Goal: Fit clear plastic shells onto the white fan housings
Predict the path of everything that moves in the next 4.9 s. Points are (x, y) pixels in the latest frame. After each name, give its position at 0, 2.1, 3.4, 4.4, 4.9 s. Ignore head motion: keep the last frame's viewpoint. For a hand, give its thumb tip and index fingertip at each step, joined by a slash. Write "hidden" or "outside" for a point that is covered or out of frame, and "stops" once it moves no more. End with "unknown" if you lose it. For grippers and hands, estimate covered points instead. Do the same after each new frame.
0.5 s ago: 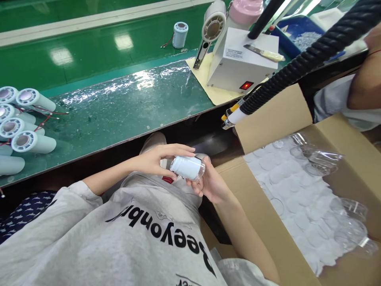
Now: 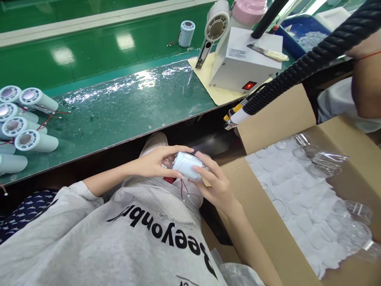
white fan housing with wires: (188, 165) (140, 44) stops
white fan housing with wires: (36, 141) (99, 148) (166, 161) (168, 166) (170, 169)
left hand: (184, 179)/(196, 151) (113, 130)/(123, 138) (174, 177)/(186, 149) (172, 180)/(187, 154) (171, 183)/(187, 157)

